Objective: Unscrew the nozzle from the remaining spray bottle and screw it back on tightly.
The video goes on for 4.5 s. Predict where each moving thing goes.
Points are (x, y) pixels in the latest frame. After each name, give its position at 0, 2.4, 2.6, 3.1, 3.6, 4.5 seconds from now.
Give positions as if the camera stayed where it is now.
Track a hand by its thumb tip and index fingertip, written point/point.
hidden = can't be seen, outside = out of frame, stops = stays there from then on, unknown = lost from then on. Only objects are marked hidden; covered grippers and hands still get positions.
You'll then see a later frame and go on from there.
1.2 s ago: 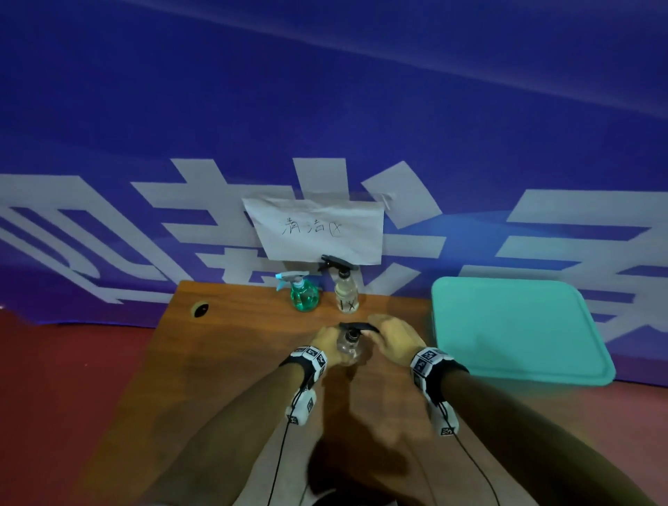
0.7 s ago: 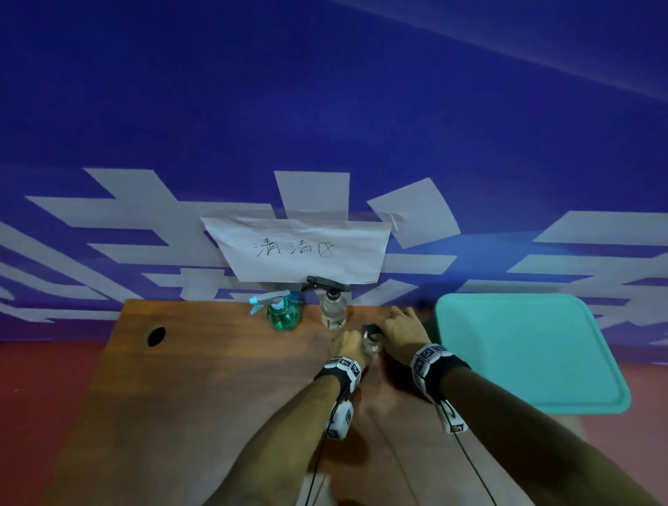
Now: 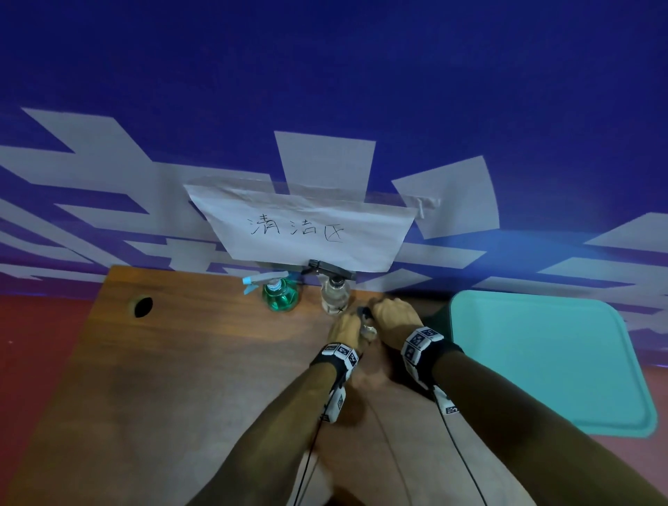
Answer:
clear spray bottle with black nozzle: (335, 291) (333, 307) (331, 308) (330, 309) (330, 312) (338, 295)
left hand: (364, 327)/(368, 326) (331, 315)/(323, 297) (325, 319)/(322, 307) (326, 321)/(325, 311) (331, 325)/(332, 321) (338, 311)/(334, 292)
right hand: (374, 313)/(374, 308) (330, 304)/(332, 283) (330, 308)/(336, 288) (325, 303)/(336, 288) (325, 305)/(340, 291) (341, 291)/(350, 273)

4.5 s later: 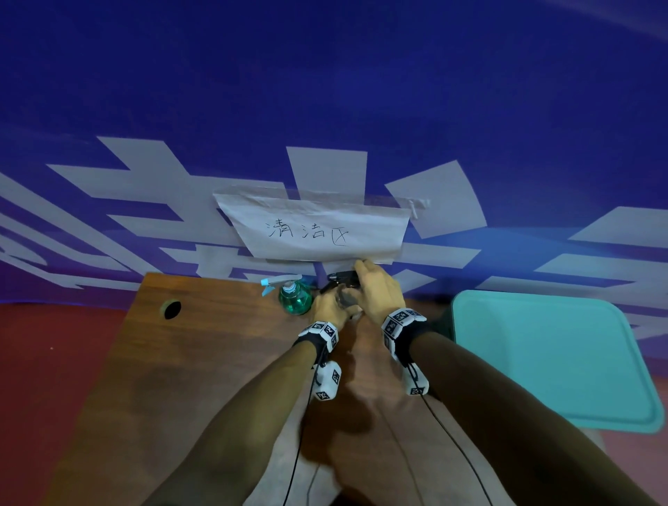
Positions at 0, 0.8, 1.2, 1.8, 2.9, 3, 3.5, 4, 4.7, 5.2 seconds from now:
green spray bottle with blue nozzle: hidden (290, 299) (286, 294) (278, 305) (279, 309) (278, 310) (281, 310) (283, 307) (303, 295) (309, 299)
left hand: (348, 311)/(344, 294) (300, 316)/(282, 302) (291, 310)/(292, 301) (299, 321)/(290, 308) (294, 323)/(289, 313) (293, 324)/(292, 316) (295, 323)/(291, 314) (296, 319)/(294, 311) (318, 312)/(307, 294) (316, 313)/(312, 299)
right hand: (349, 291)/(358, 274) (296, 325)/(298, 296) (285, 299)/(296, 285) (280, 302)/(286, 293) (293, 304)/(287, 285) (293, 304)/(287, 284) (288, 306)/(289, 289) (290, 308)/(292, 287) (318, 294)/(315, 307) (315, 310)/(316, 312)

